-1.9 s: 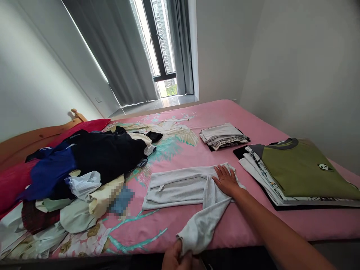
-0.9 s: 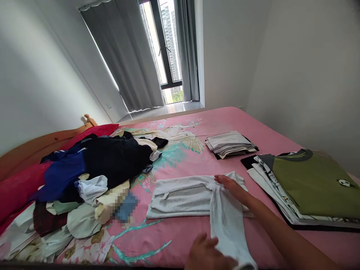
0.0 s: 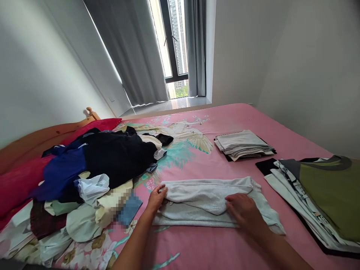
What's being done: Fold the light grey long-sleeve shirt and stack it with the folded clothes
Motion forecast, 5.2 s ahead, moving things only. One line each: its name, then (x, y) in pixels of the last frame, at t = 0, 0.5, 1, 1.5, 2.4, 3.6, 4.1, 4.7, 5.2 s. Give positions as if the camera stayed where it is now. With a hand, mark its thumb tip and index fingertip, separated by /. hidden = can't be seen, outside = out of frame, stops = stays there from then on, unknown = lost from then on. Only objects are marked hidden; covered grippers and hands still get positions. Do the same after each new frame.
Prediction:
light grey long-sleeve shirt: (209, 202) (213, 203) (214, 204) (212, 203) (208, 200) (209, 203) (215, 199) (251, 199) (245, 198)
left hand: (167, 188)/(166, 186) (168, 195)/(164, 197) (168, 194)/(164, 198) (169, 189)/(164, 198) (188, 200)/(187, 188) (165, 199)/(162, 201) (184, 186)/(180, 183) (257, 191)/(257, 190) (247, 201)/(240, 184)
right hand: (228, 204)/(227, 200) (217, 217)/(214, 214) (222, 213)/(221, 216) (203, 205)/(199, 205) (207, 197)/(207, 188) unknown

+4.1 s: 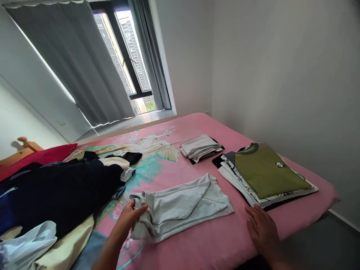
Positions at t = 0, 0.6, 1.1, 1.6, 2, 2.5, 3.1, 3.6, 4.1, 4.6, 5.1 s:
light grey long-sleeve shirt: (180, 207) (207, 196) (205, 196) (201, 199) (199, 204) (200, 202) (182, 181) (190, 219) (189, 220) (195, 247) (195, 247)
left hand: (149, 204)/(146, 202) (211, 187)/(210, 187) (206, 199)/(200, 185) (183, 196)/(185, 187) (187, 205)/(186, 192) (179, 193)/(177, 192) (168, 194)/(171, 187) (175, 245)/(181, 233) (171, 232)/(170, 223) outside (170, 234)/(168, 244)
right hand: (248, 220)/(246, 209) (252, 218)/(247, 208) (250, 219)/(245, 212) (213, 206)/(207, 201) (198, 193)/(201, 183) (211, 182)/(206, 172) (199, 170)/(197, 169) (207, 201)/(201, 193) (215, 226)/(216, 223) (224, 260)/(234, 263) (209, 224)/(215, 229)

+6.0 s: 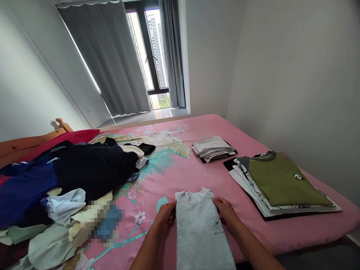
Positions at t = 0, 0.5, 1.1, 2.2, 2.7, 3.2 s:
left hand: (177, 199)/(173, 209) (176, 195)/(175, 206) (177, 200)/(176, 208) (178, 208)/(174, 216) (180, 216)/(175, 222) (179, 218)/(174, 228)
right hand: (213, 198)/(215, 204) (214, 197)/(213, 202) (215, 198)/(215, 205) (215, 208)/(218, 215) (215, 213)/(220, 220) (216, 219)/(221, 227)

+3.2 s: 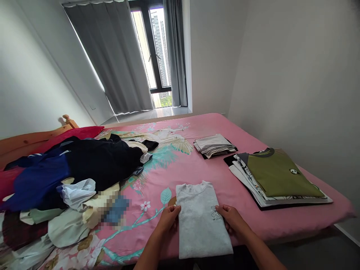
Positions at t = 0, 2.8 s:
light grey long-sleeve shirt: (201, 219) (281, 164)
left hand: (181, 204)/(177, 214) (270, 163)/(259, 155)
right hand: (215, 206)/(219, 214) (308, 159)/(287, 149)

